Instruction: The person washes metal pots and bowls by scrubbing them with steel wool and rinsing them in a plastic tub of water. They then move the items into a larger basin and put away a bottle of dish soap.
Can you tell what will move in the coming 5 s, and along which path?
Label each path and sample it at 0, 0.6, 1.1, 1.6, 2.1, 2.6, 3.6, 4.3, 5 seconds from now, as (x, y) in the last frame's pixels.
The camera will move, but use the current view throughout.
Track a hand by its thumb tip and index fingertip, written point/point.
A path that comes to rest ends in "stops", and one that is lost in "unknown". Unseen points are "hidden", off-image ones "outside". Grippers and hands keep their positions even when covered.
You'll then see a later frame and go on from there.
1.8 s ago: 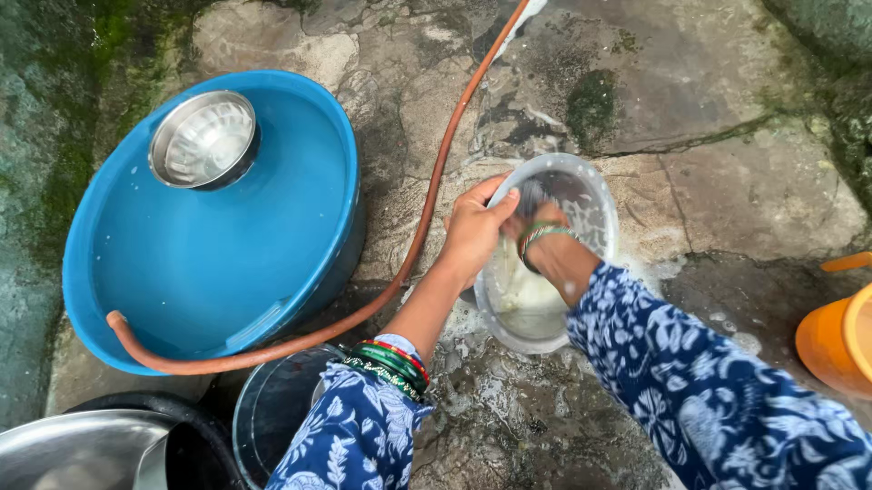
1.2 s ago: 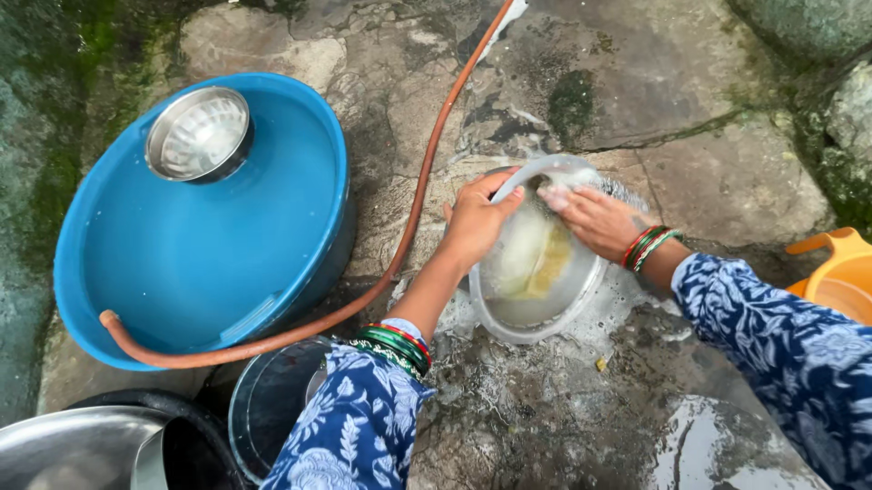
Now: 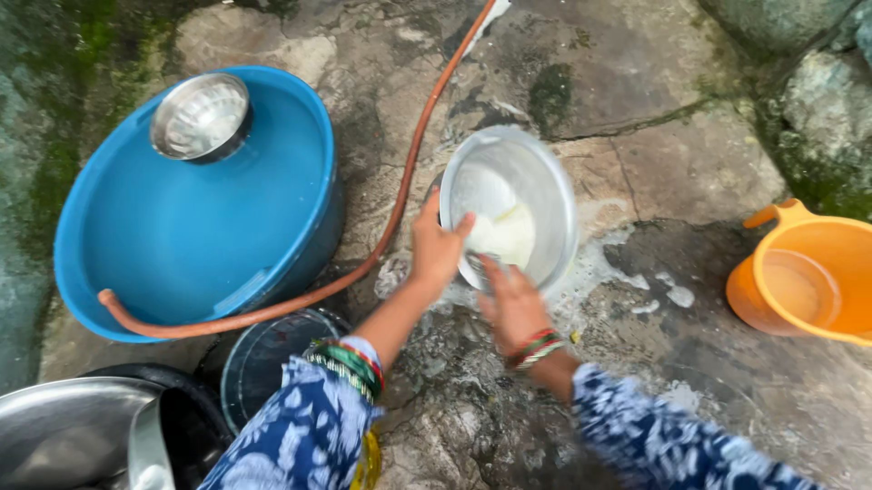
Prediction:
aluminium pot with blackened bottom: (507, 212) (511, 218) (520, 221) (526, 216) (486, 220) (512, 200) (521, 198) (517, 181) (477, 117)
steel wool scrubber: (480, 261) (558, 209) (525, 181) (482, 143) (565, 223) (622, 141) (564, 111) (593, 115) (524, 140)
left hand: (473, 213)/(459, 187) (480, 174)/(483, 162) (486, 169)/(487, 154) (456, 143)/(473, 154) (431, 193)/(423, 169) (497, 184)/(490, 185) (459, 121)/(497, 159) (462, 132)/(462, 172) (394, 158)/(428, 155)
right hand: (481, 298)/(485, 255) (567, 242)/(539, 220) (471, 246)/(473, 222) (480, 166)/(480, 120) (557, 223)/(579, 218) (622, 133)/(645, 131) (563, 126)/(564, 117) (585, 99)/(566, 129) (473, 158)/(543, 143)

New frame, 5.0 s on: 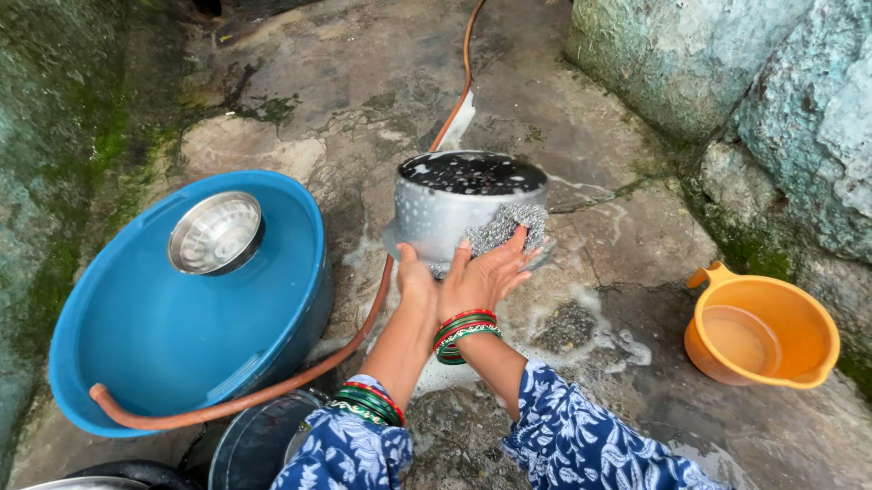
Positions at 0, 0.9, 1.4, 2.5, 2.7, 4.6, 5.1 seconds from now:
aluminium pot with blackened bottom: (470, 207) (492, 260) (451, 237) (164, 332) (180, 341) (231, 298) (205, 318)
small steel bowl: (215, 233) (215, 233) (215, 233) (215, 233) (215, 233) (336, 273) (330, 280)
steel wool scrubber: (510, 229) (557, 184) (553, 283) hidden hidden hidden hidden
left hand: (398, 242)/(428, 239) (431, 225)/(448, 239) (411, 220)/(425, 231) (68, 333)/(105, 341) (98, 339)/(124, 346) (295, 334)/(281, 329) (284, 352)/(267, 329)
right hand: (467, 244)/(526, 231) (554, 188)/(562, 167) (542, 275)/(569, 271) (290, 311)/(277, 267) (290, 297)/(248, 259) (332, 306)/(333, 299) (331, 323)/(334, 319)

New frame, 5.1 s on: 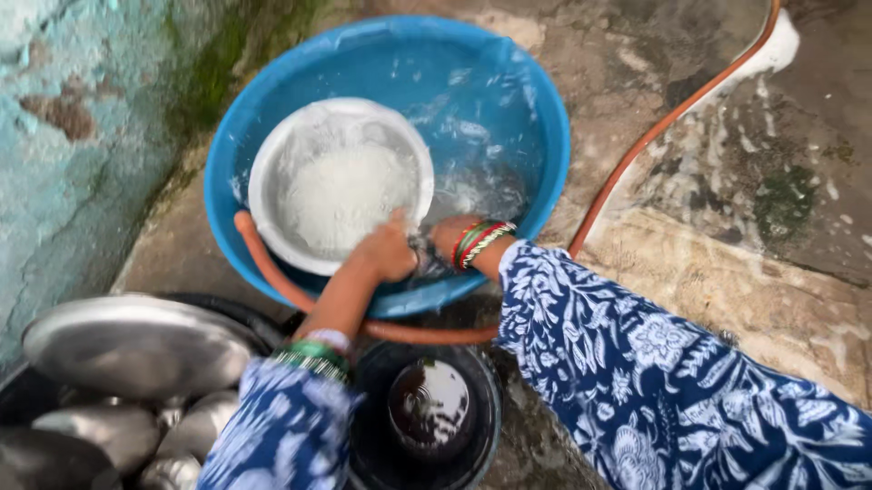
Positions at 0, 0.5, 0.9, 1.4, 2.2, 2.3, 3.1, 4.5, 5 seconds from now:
aluminium pot with blackened bottom: (341, 185) (325, 197) (337, 213) (318, 178) (108, 375) (129, 424) (127, 473) (109, 433) (109, 433)
small steel bowl: (477, 201) (460, 209) (463, 219) (464, 183) (303, 280) (283, 278) (185, 326) (192, 306) (192, 306)
left hand: (406, 258)/(392, 223) (390, 260)/(382, 234) (361, 269)/(357, 261) (204, 159)/(245, 188) outside outside outside (311, 358)/(325, 360) (409, 355)/(404, 350)
right hand: (451, 244)/(451, 240) (445, 258)/(435, 243) (473, 259)/(475, 251) (485, 137)/(491, 145) (374, 253)/(362, 268) (351, 250)/(340, 263) (195, 334)/(219, 301) (310, 484)/(316, 443) (408, 420)/(412, 411)

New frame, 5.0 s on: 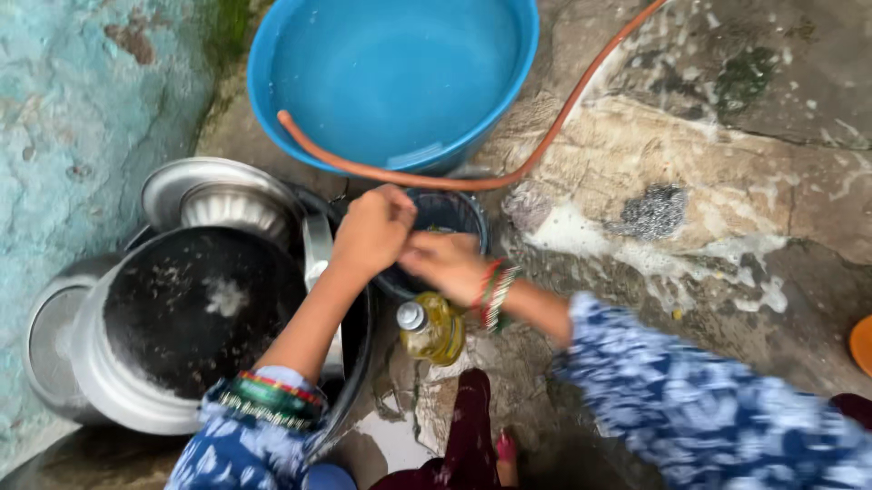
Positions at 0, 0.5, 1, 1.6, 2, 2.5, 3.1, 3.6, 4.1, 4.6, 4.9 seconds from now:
steel wool scrubber: (651, 212) (644, 201) (640, 195) (634, 172) (634, 178) (635, 185) (601, 161) (577, 144) (557, 147) (589, 142) (621, 101)
orange plastic mug: (862, 344) (862, 344) (862, 344) outside (695, 171) (567, 200) (550, 126) (564, 29) (404, 71) (424, 22) (550, 21)
pinkish-grey scrub pad: (526, 208) (551, 187) (534, 176) (638, 141) (635, 141) (632, 142) hidden hidden hidden hidden hidden
left hand: (408, 206)/(405, 206) (542, 187)/(537, 180) (532, 192)/(528, 184) (707, 184)/(709, 182) (663, 187)/(716, 132) (601, 187)/(604, 172) (628, 167)/(640, 152) (571, 88)/(558, 91) (449, 111)/(444, 104) (420, 61)/(435, 55) (521, 44)/(543, 43)
right hand: (412, 263)/(416, 263) (656, 214)/(658, 183) (662, 203)/(656, 185) (840, 286)/outside (697, 197)/(691, 178) (649, 160)/(652, 159) (594, 175)/(597, 160) (597, 170)/(592, 145) (583, 157)/(576, 135) (607, 156)/(609, 124) (620, 124)/(643, 76)

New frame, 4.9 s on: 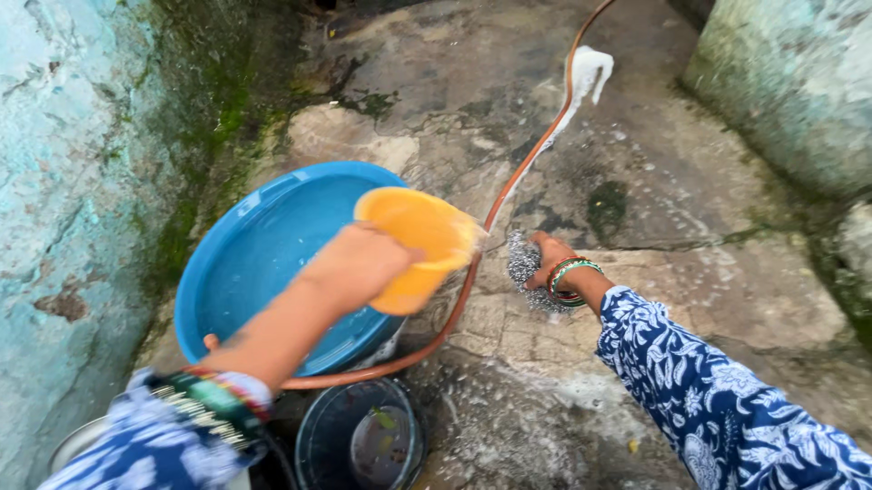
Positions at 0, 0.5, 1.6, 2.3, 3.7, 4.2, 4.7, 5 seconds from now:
steel wool scrubber: (526, 264) (557, 255) (545, 266) (520, 240) (500, 253) (548, 222) (635, 127) (609, 143)
orange plastic mug: (416, 248) (466, 240) (270, 310) (457, 185) (239, 261) stops
small dark plastic bucket: (360, 436) (360, 436) (360, 436) (360, 436) (360, 436) (538, 373) (534, 223) (528, 291)
left hand: (394, 272)/(416, 263) (528, 291)/(530, 279) (327, 327)/(321, 313) (457, 225)/(447, 222) (425, 394)/(394, 399) (492, 333)/(482, 334) (465, 229)/(476, 229) (528, 290)/(527, 287)
right hand: (529, 287)/(535, 243) (552, 269)/(553, 248) (555, 283)/(556, 246) (535, 242)/(528, 220) (499, 258)/(518, 225) (548, 234)/(569, 195) (635, 129)/(669, 90) (608, 146)/(643, 112)

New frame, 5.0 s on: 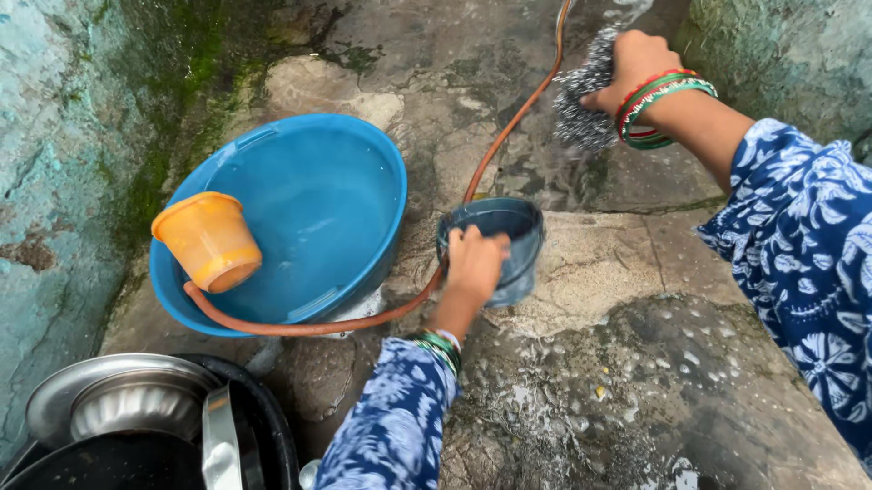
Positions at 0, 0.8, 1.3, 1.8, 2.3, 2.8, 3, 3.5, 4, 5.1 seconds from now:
steel wool scrubber: (586, 101) (485, 260) (481, 247) (493, 246) (478, 167) hidden hidden hidden hidden hidden
small dark plastic bucket: (496, 249) (491, 245) (495, 233) (500, 202) outside hidden hidden hidden hidden hidden
pinkish-grey scrub pad: hidden (496, 243) (496, 217) (495, 179) (495, 122) hidden hidden hidden hidden hidden
left hand: (499, 251)/(498, 248) (462, 261)/(456, 260) (468, 252)/(452, 246) (477, 261)/(470, 251) (441, 194)/(439, 222) unknown
right hand: (585, 104)/(623, 70) (511, 210)/(522, 202) (494, 265)/(490, 246) (511, 229)/(510, 218) (572, 157)/(570, 145) unknown

